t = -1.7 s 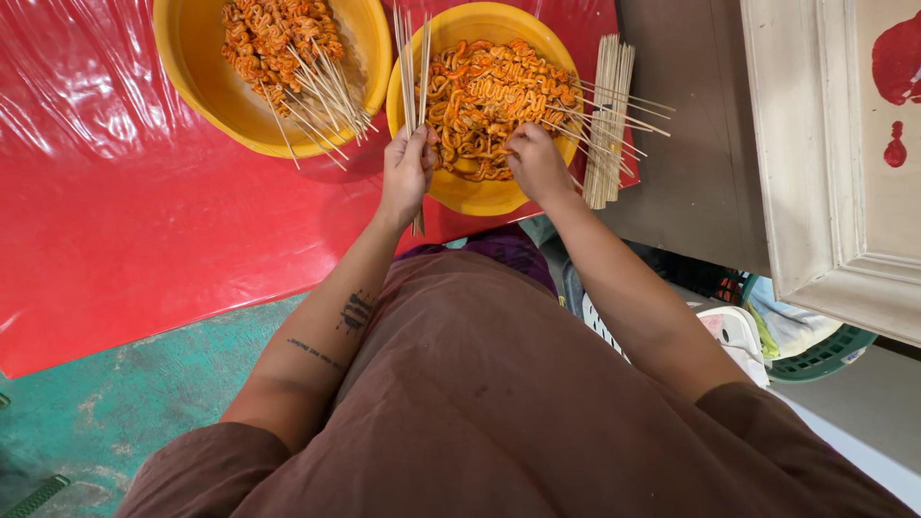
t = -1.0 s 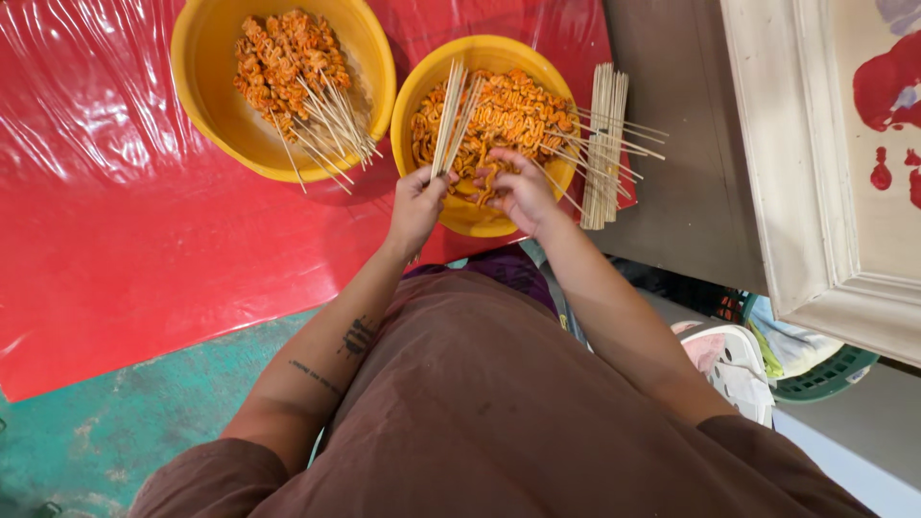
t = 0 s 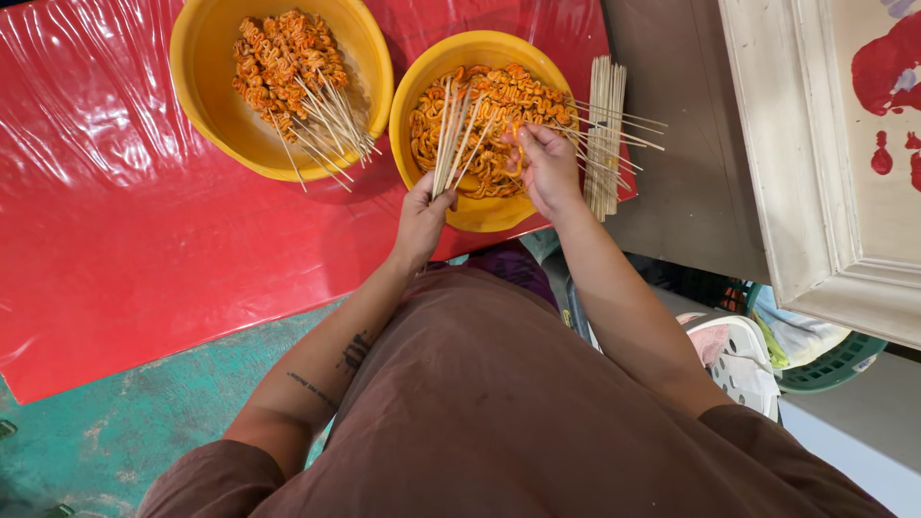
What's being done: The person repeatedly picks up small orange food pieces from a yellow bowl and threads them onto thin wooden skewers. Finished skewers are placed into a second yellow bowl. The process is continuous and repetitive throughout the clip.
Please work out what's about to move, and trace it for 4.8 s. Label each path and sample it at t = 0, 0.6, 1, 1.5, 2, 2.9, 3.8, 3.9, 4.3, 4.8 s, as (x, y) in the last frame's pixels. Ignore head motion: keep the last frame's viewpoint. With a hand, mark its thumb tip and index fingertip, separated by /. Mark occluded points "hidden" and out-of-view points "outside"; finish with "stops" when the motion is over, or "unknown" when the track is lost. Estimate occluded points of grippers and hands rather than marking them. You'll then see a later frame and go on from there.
bunch of wooden skewers: (445, 164) (455, 167) (454, 164) (454, 150) (462, 157) (460, 154) (460, 154) (461, 155) stops
single wooden skewer: (476, 148) (495, 158) (495, 155) (489, 143) (500, 147) (497, 141) (500, 144) stops
orange food strip: (514, 147) (526, 140) (526, 137) (522, 125) (537, 125) (524, 129) (534, 124) stops
left hand: (455, 188)/(462, 177) (468, 188)/(472, 188) (465, 184)/(470, 177) (469, 169)/(476, 159) (473, 175)/(475, 183) (470, 171)/(479, 159) (470, 175)/(477, 169) (470, 176)/(477, 172) (471, 177)/(478, 171) (471, 177)/(472, 182)
right hand: (522, 131)/(516, 129) (541, 116)/(532, 120) (533, 121)/(524, 123) (536, 136)/(536, 114) (554, 105)/(559, 92) (539, 122)/(544, 105) (556, 109)/(559, 97) (556, 105)/(558, 95) (550, 107)/(553, 93) (547, 115)/(542, 103)

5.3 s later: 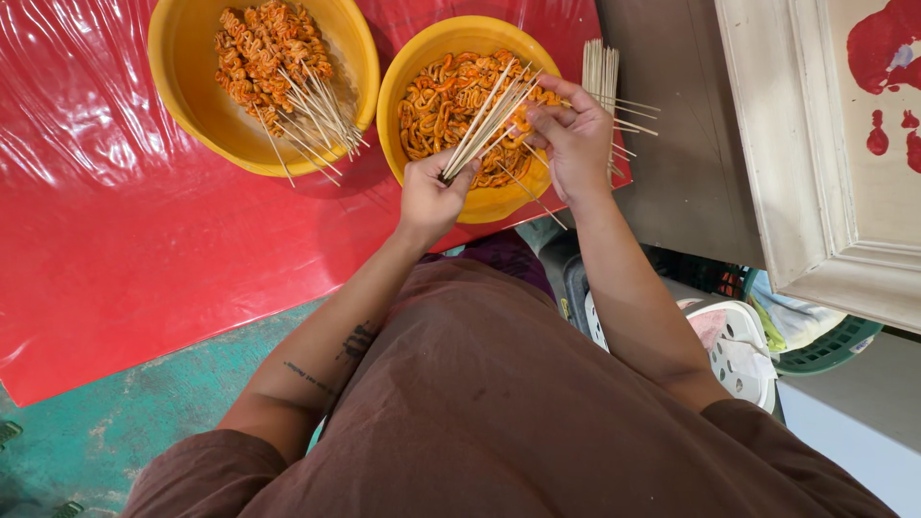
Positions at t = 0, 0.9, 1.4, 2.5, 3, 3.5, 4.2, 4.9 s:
left hand: (474, 163)/(477, 166) (477, 159)/(481, 161) (470, 160)/(472, 159) (477, 152)/(480, 151) (476, 154)/(480, 150) (472, 153)/(474, 159) (478, 160)/(483, 160) (488, 166)/(496, 171)
right hand: (533, 111)/(542, 81) (559, 85)/(566, 73) (539, 107)/(539, 80) (565, 85)/(571, 73) (534, 120)/(536, 87) (568, 85)/(567, 72) (553, 94)/(550, 81) (552, 87)/(543, 75)

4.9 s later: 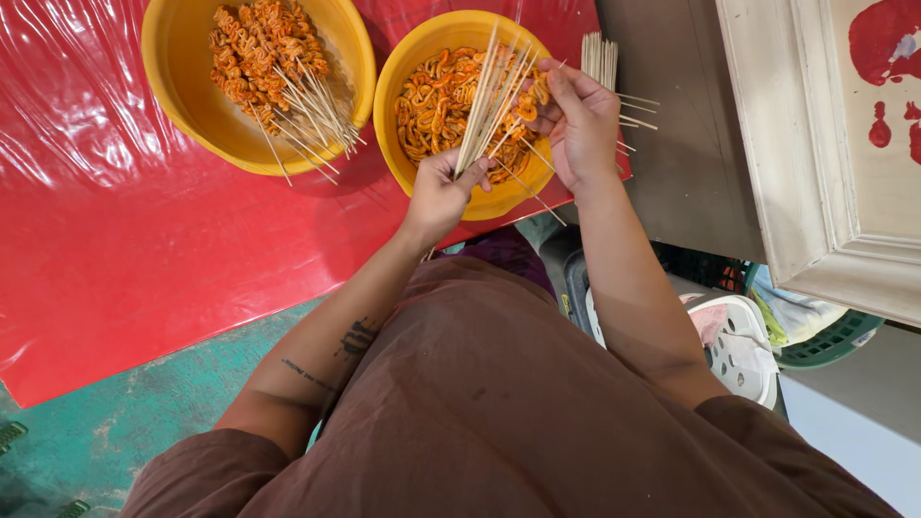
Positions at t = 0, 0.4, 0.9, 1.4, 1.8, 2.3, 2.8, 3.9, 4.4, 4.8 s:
bunch of wooden skewers: (473, 140) (473, 134) (468, 129) (468, 128) (423, 126) (428, 142) (427, 141) (454, 140) (441, 133) (435, 134)
single wooden skewer: (514, 125) (520, 104) (521, 95) (514, 100) (465, 90) (466, 107) (463, 108) (508, 120) (498, 112) (495, 112)
orange food strip: (527, 109) (510, 120) (505, 123) (499, 125) (453, 121) (454, 139) (452, 142) (490, 140) (476, 138) (471, 136)
orange food strip: hidden hidden hidden hidden hidden hidden (495, 144) (548, 101) (534, 96) (539, 79)
left hand: (486, 161)/(494, 166) (494, 151)/(497, 166) (493, 148)/(494, 169) (490, 148)/(496, 153) (443, 141)/(451, 147) (447, 155)/(457, 161) (445, 155)/(449, 166) (465, 165)/(463, 178) (457, 155)/(454, 173) (450, 156)/(448, 172)
right hand: (551, 81)/(541, 68) (521, 102)/(512, 93) (511, 115)/(512, 107) (516, 99)/(516, 101) (491, 165)/(484, 162) (505, 175)/(502, 174) (503, 145)/(494, 133) (552, 82)/(540, 86) (544, 97)/(543, 78) (551, 66)/(560, 51)

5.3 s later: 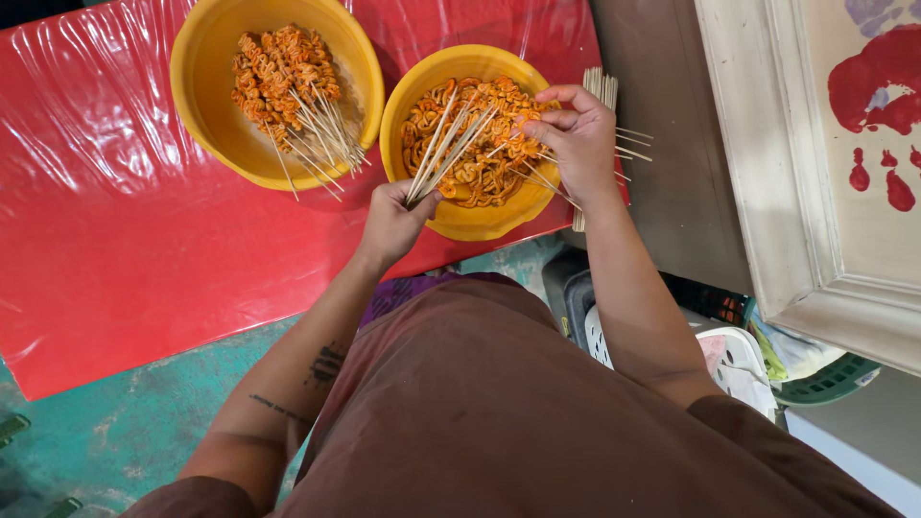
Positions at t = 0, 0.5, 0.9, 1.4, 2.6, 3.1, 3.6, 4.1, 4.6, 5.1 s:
bunch of wooden skewers: (430, 171) (433, 172) (449, 165) (443, 165) (448, 169) (447, 170) (447, 166) stops
left hand: (439, 195)/(435, 210) (446, 197)/(444, 213) (461, 187)/(467, 194) (457, 188)/(462, 193) (461, 192)/(465, 202) (458, 192)/(460, 202) (459, 190)/(459, 200) (460, 184)/(463, 195) (458, 189)/(456, 203) (461, 185)/(465, 194)
right hand: (528, 125)/(539, 99) (535, 119)/(544, 98) (525, 139)/(536, 109) (556, 106)/(554, 92) (555, 114)/(565, 105) (560, 111)/(580, 95) (538, 127)/(552, 101) (564, 105)/(571, 93) (555, 102)/(560, 90) (571, 98)/(568, 89)

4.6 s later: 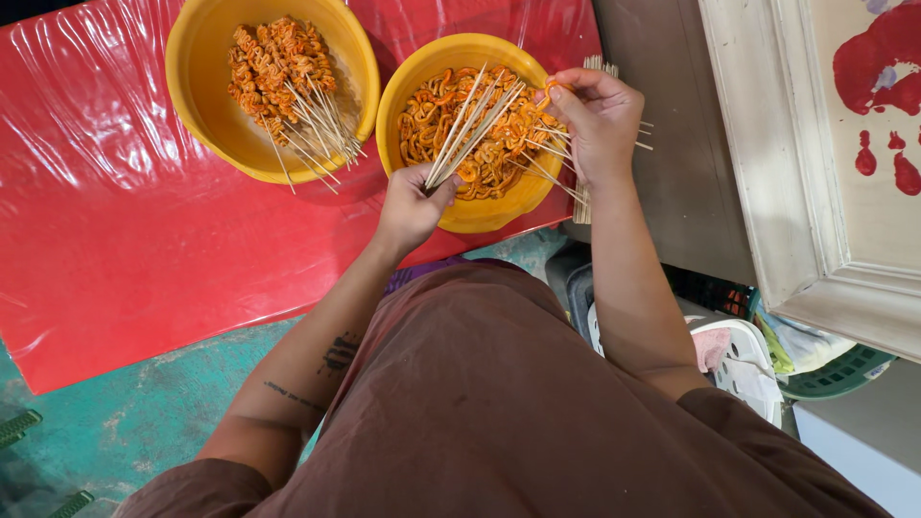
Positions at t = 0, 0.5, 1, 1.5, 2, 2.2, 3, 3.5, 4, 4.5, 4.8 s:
bunch of wooden skewers: (446, 158) (450, 153) (446, 160) (442, 161) (447, 163) (447, 169) (410, 184) (392, 194) (398, 176) (405, 174) (398, 180)
orange food strip: (473, 167) (479, 162) (478, 164) (474, 168) (481, 164) (481, 166) (497, 147) hidden hidden hidden hidden
orange food strip: (525, 118) (529, 116) (518, 121) (520, 120) (520, 119) (514, 118) (486, 122) hidden hidden hidden hidden
single wooden skewer: hidden hidden hidden hidden hidden hidden hidden (419, 160) (430, 140) (435, 145) (427, 142)
left hand: (458, 180)/(456, 194) (461, 175)/(465, 184) (458, 180)/(471, 192) (461, 188)/(463, 187) (467, 186)/(471, 187) (462, 182)/(471, 189) (419, 204)/(429, 199) (411, 210)/(412, 199) (414, 197)/(415, 184) (419, 196)/(420, 184) (412, 200)/(413, 186)
right hand: (555, 90)/(559, 77) (571, 85)/(567, 76) (551, 100)/(552, 91) (556, 99)/(558, 88) (539, 113)/(548, 88) (519, 127)/(526, 109) (506, 112)/(494, 99) (434, 149)/(429, 131) (474, 181)/(469, 165) (486, 188)/(487, 177) (483, 189)/(478, 187)

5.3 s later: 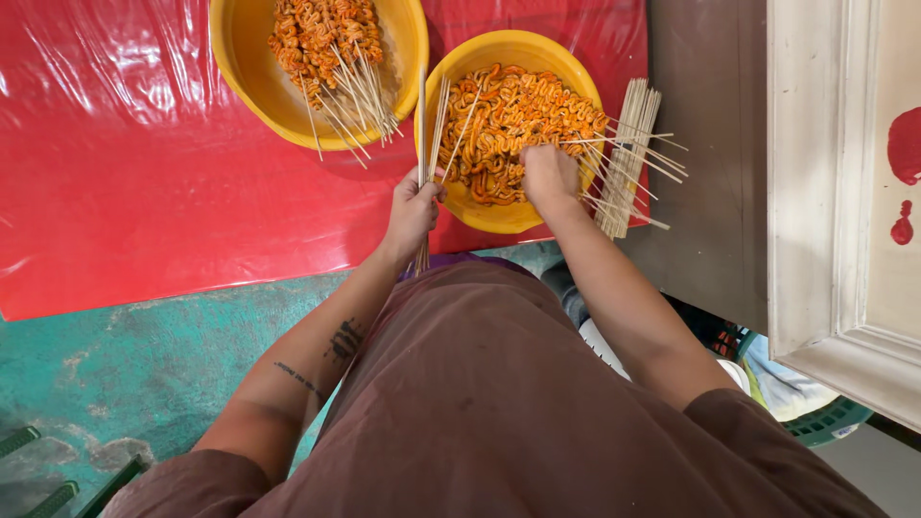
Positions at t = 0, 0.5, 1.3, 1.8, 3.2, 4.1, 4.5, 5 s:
bunch of wooden skewers: (427, 161) (426, 163) (440, 159) (458, 150) (466, 162) (463, 158) (464, 157) (472, 156)
single wooden skewer: (462, 132) (461, 133) (479, 135) (476, 119) (518, 157) stops
orange food strip: hidden hidden (506, 178) (503, 169) (551, 148) (533, 140) (548, 129) (553, 133)
left hand: (435, 186)/(440, 173) (436, 187)/(440, 173) (452, 187)/(456, 175) (492, 179)/(483, 162) (484, 191)/(484, 191) (485, 182)/(491, 173) (482, 179)/(488, 169) (479, 175)/(484, 166)
right hand: (534, 170)/(521, 161) (476, 194)/(490, 187) (515, 162)/(517, 159) (505, 175)/(511, 160) (570, 123)/(558, 122) (541, 153)/(539, 136) (571, 127)/(577, 103) (570, 126)/(585, 96)

